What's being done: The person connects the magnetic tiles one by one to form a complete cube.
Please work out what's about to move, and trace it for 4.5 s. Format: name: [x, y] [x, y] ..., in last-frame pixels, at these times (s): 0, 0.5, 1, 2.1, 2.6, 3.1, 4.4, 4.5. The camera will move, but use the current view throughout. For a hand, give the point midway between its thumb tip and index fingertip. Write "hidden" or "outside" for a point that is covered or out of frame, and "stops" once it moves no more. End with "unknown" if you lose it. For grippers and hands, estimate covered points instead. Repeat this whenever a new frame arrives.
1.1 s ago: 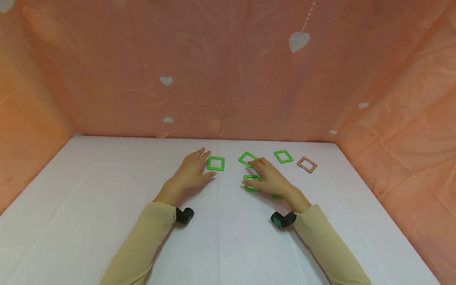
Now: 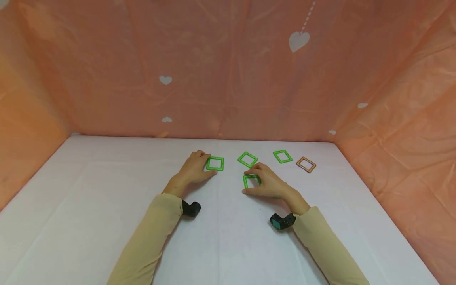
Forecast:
green square magnetic tile: [215, 164] [216, 165] [216, 169] [216, 175] stops
green square magnetic tile: [252, 182] [252, 182] [249, 180] [237, 171] [232, 170] stops
left hand: [210, 163] [210, 165] [210, 169] [210, 176] stops
right hand: [241, 183] [241, 184] [239, 181] [232, 168] [230, 164] [227, 165] [231, 165] [231, 165]

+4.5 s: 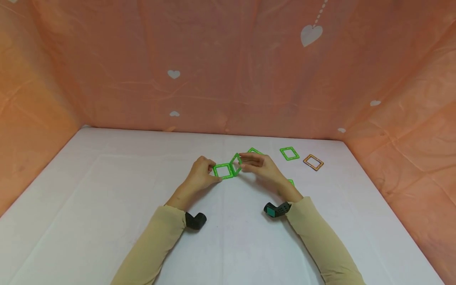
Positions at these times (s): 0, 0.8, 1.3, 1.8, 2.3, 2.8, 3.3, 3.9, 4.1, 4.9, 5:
green square magnetic tile: [236, 165] [233, 160] [231, 160] [229, 160] stops
right hand: [238, 162] [238, 158] [236, 156] [234, 155] [231, 156] [231, 156] [235, 152] [247, 147] [247, 147] [250, 155] [250, 155]

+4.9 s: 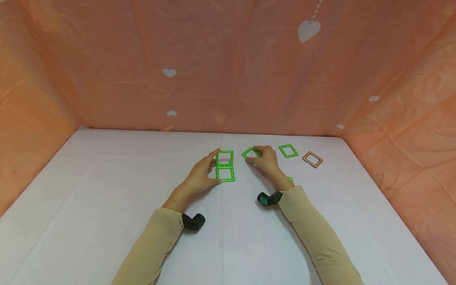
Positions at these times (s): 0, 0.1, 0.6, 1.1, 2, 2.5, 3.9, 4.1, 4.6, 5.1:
green square magnetic tile: [252, 154] [252, 154] [250, 156] [247, 156] [241, 159] [241, 164] [238, 167] stops
right hand: [248, 153] [248, 153] [247, 152] [245, 151] [238, 157] [237, 162] [234, 166] [233, 165] stops

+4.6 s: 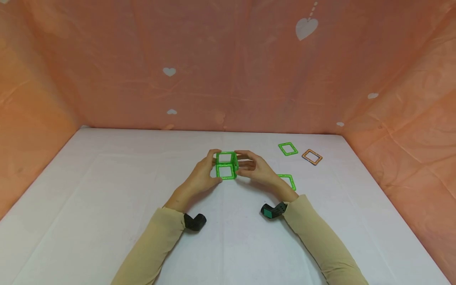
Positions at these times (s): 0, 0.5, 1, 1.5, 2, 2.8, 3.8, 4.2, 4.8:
green square magnetic tile: [235, 165] [235, 164] [234, 162] [232, 159] [231, 159] [228, 156] stops
right hand: [233, 162] [233, 160] [234, 158] [235, 157] [236, 156] [234, 155] [249, 158] [257, 160] [267, 167]

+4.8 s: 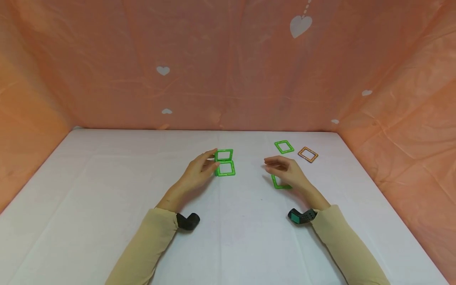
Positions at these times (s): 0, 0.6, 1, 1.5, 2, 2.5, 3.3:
green square magnetic tile: [281, 181] [281, 181] [281, 180] [281, 180] [279, 178] [270, 173] [254, 166]
right hand: [263, 165] [268, 175] [270, 181] [270, 181] [269, 178] [260, 170] [248, 162]

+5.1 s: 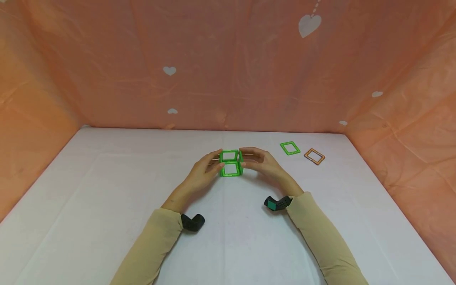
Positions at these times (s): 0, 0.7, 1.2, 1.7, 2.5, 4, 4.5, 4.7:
green square magnetic tile: [222, 163] [221, 162] [221, 163] [222, 165] [223, 169] [230, 169] stops
green square magnetic tile: [230, 156] [229, 155] [229, 155] [228, 156] [224, 158] [222, 162] stops
green square magnetic tile: [241, 162] [240, 162] [241, 162] [240, 161] [237, 158] [231, 155] stops

